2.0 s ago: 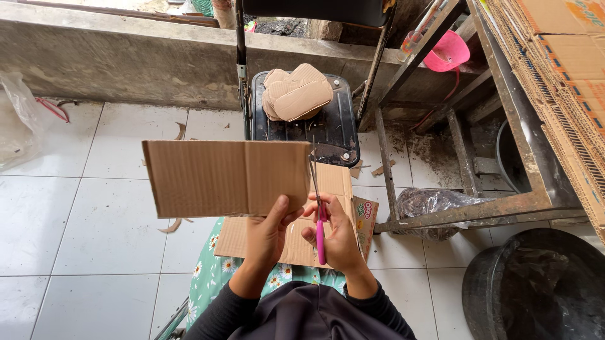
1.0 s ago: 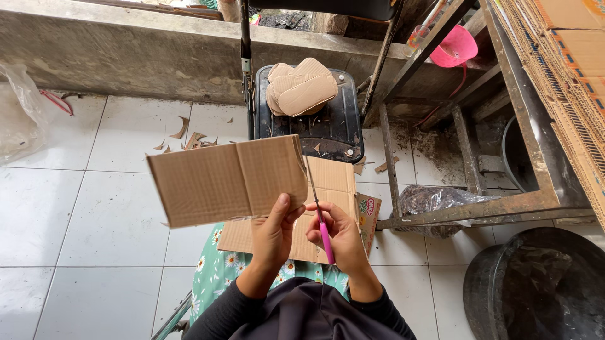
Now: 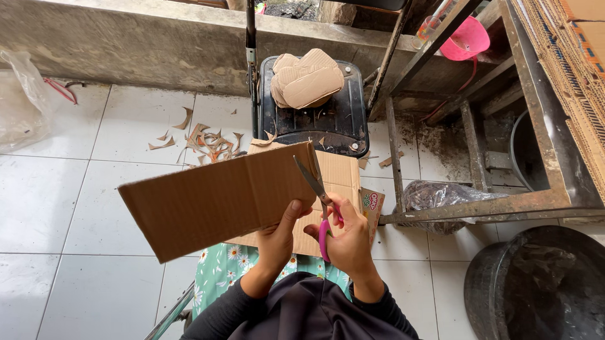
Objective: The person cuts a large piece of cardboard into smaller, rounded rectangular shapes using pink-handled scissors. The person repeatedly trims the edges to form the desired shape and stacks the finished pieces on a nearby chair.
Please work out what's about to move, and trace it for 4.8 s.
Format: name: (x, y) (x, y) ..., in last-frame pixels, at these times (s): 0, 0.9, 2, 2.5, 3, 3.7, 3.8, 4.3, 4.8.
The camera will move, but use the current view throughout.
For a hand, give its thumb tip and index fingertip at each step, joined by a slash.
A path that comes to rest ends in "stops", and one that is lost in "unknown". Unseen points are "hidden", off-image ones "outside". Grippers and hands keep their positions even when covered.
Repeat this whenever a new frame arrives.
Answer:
pink-handled scissors: (323, 206) (332, 209) (313, 194) (313, 220) (316, 214) (317, 207) stops
small rectangular cardboard piece: (222, 200) (236, 202) (177, 119) (251, 151) (238, 170) (271, 187) (270, 187) (265, 185) (250, 184)
left hand: (294, 205)/(300, 200) (301, 218)/(306, 210) (201, 170)/(191, 152) (223, 171)/(227, 159) (208, 169)/(215, 165) (224, 180)/(230, 181) (223, 181)/(229, 181) (222, 176)/(223, 174) (218, 164)/(218, 161)
right hand: (303, 228)/(323, 197) (318, 228)/(321, 203) (303, 214)/(309, 192) (327, 234)/(324, 215) (320, 231)/(319, 215) (300, 233)/(312, 198) (301, 231)/(311, 199) (313, 229)/(317, 202) (308, 230)/(314, 203)

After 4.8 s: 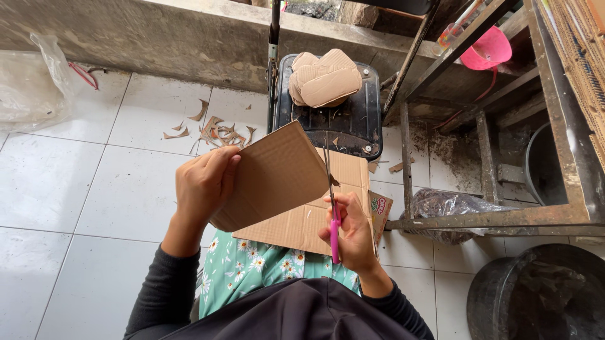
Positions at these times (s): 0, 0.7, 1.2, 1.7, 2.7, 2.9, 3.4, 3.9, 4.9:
pink-handled scissors: (333, 204) (369, 175) (357, 189) (325, 211) (331, 212) (333, 212) (344, 211) (348, 210) (335, 207)
small rectangular cardboard piece: (267, 176) (277, 182) (245, 169) (240, 170) (251, 171) (253, 175) (261, 180) (266, 188) (255, 143)
left hand: (238, 153)/(238, 151) (255, 197)/(210, 186) (296, 192)/(299, 184) (298, 193)/(299, 191) (302, 202)/(304, 201) (305, 205)/(308, 204) (309, 215)/(309, 213) (312, 223)/(316, 217) (266, 203)/(270, 190)
right hand: (318, 226)/(327, 200) (332, 196)/(352, 177) (321, 206)/(338, 186) (299, 239)/(318, 202) (308, 239)/(324, 205) (311, 237)/(324, 208) (322, 232)/(335, 205) (325, 229)/(337, 205) (327, 226)/(325, 210)

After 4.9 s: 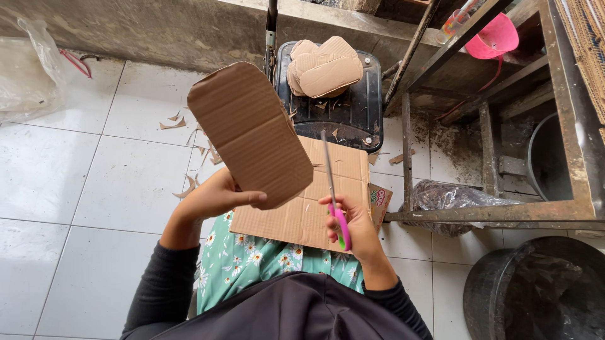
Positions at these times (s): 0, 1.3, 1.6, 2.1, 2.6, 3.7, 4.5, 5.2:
pink-handled scissors: (334, 200) (360, 134) (355, 123) (361, 114) (370, 134) stops
small rectangular cardboard piece: (250, 135) (356, 9) (321, 72) stops
rounded cardboard template: hidden hidden hidden hidden hidden hidden (368, 141) (343, 166)
left hand: (262, 197)/(266, 184) (342, 81)/(342, 61) (338, 147)/(335, 131) (323, 125)/(327, 114) (486, 150)/(501, 134) (569, 192)/(591, 185) (321, 129)/(321, 123) (269, 196)/(239, 169)
right hand: (325, 219)/(323, 203) (355, 148)/(362, 144) (354, 132)/(359, 132) (363, 119)/(367, 111) (533, 195)/(601, 153) outside (537, 198)/(575, 151) (357, 175)/(364, 165)

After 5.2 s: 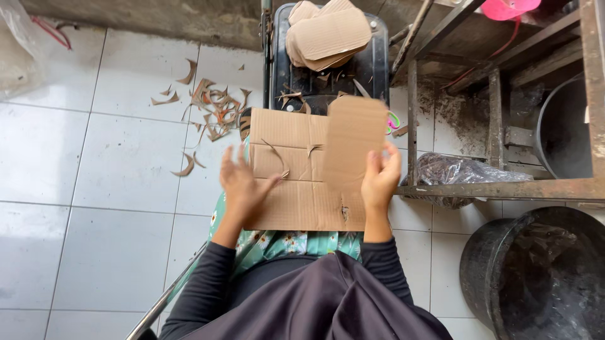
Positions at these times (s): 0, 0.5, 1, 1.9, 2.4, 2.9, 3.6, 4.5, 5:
rounded cardboard template: (355, 144) (361, 164) (414, 183) (347, 175) (368, 182) (438, 173) (277, 187) (272, 209) (266, 196)
large creased cardboard sheet: (304, 171) (304, 171) (284, 162) (254, 140) (128, 103) (301, 131) (295, 157) (303, 183) (303, 172)
left hand: (274, 175)/(241, 146) (231, 163)/(217, 148) (197, 169)/(193, 154) (165, 138)/(165, 130) (55, 167)/(62, 161) (224, 150)/(228, 153) (232, 160)/(240, 160) (253, 187)/(241, 172) (244, 183)/(230, 167)
right hand: (371, 153)/(379, 143) (377, 164)/(388, 152) (427, 191)/(422, 184) (365, 171)/(371, 166) (384, 181)/(385, 180) (444, 182)/(434, 172) (289, 182)/(292, 157) (283, 198)/(293, 188) outside

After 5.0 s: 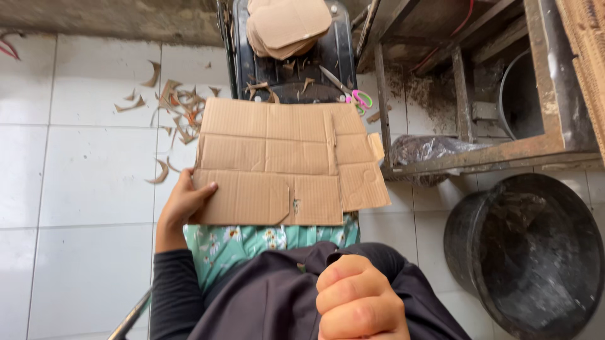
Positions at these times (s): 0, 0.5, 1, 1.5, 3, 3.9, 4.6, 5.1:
pink-handled scissors: (347, 92) (347, 92) (349, 107) (346, 101) (389, 115) (325, 159) (329, 158) (328, 153)
rounded cardboard template: (241, 197) (225, 191) (200, 134) (201, 122) (223, 111) (232, 137) (229, 128) (239, 131)
large creased cardboard sheet: (267, 162) (245, 149) (188, 53) (172, 39) (189, 27) (224, 38) (217, 23) (222, 26)
left hand: (216, 187)/(200, 174) (195, 178)/(177, 162) (160, 143)/(131, 128) (165, 133)/(132, 120) (182, 131)/(146, 111) (190, 137)/(150, 112) (186, 136)/(144, 111) (195, 137)/(152, 110)
right hand: (322, 339)/(336, 337) (358, 93)/(353, 95) (352, 114)/(351, 101) (371, 113)/(371, 109) (386, 144)/(380, 116) (334, 190)/(319, 159) (330, 186)/(321, 157) (329, 183)/(322, 152)

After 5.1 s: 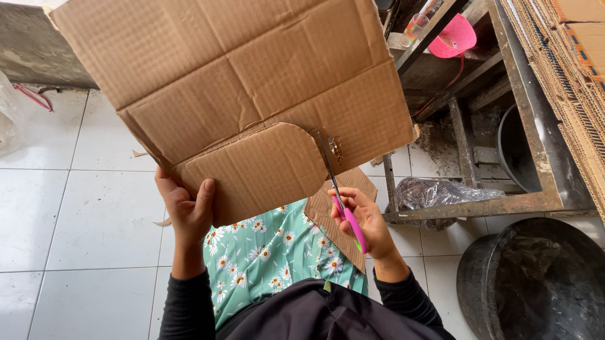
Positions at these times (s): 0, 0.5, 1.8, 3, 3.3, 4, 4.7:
pink-handled scissors: (338, 196) (344, 197) (336, 202) (367, 230) (351, 228) (326, 219) (346, 214)
rounded cardboard template: (251, 173) (262, 184) (247, 204) (233, 204) (228, 205) (288, 158) (260, 137)
large creased cardboard sheet: (241, 80) (265, 90) (295, 106) (306, 107) (316, 126) (339, 169) (378, 154)
left hand: (210, 179)/(172, 154) (214, 185)/(178, 154) (201, 184)/(188, 148) (188, 182)/(174, 132) (192, 179)/(196, 129) (288, 170)/(268, 165) (261, 139)/(243, 141)
right hand: (340, 226)/(331, 194) (339, 224)/(338, 198) (327, 224)/(332, 211) (408, 259)/(364, 229) (371, 262)/(349, 226) (324, 225)/(318, 218) (338, 222)/(338, 208)

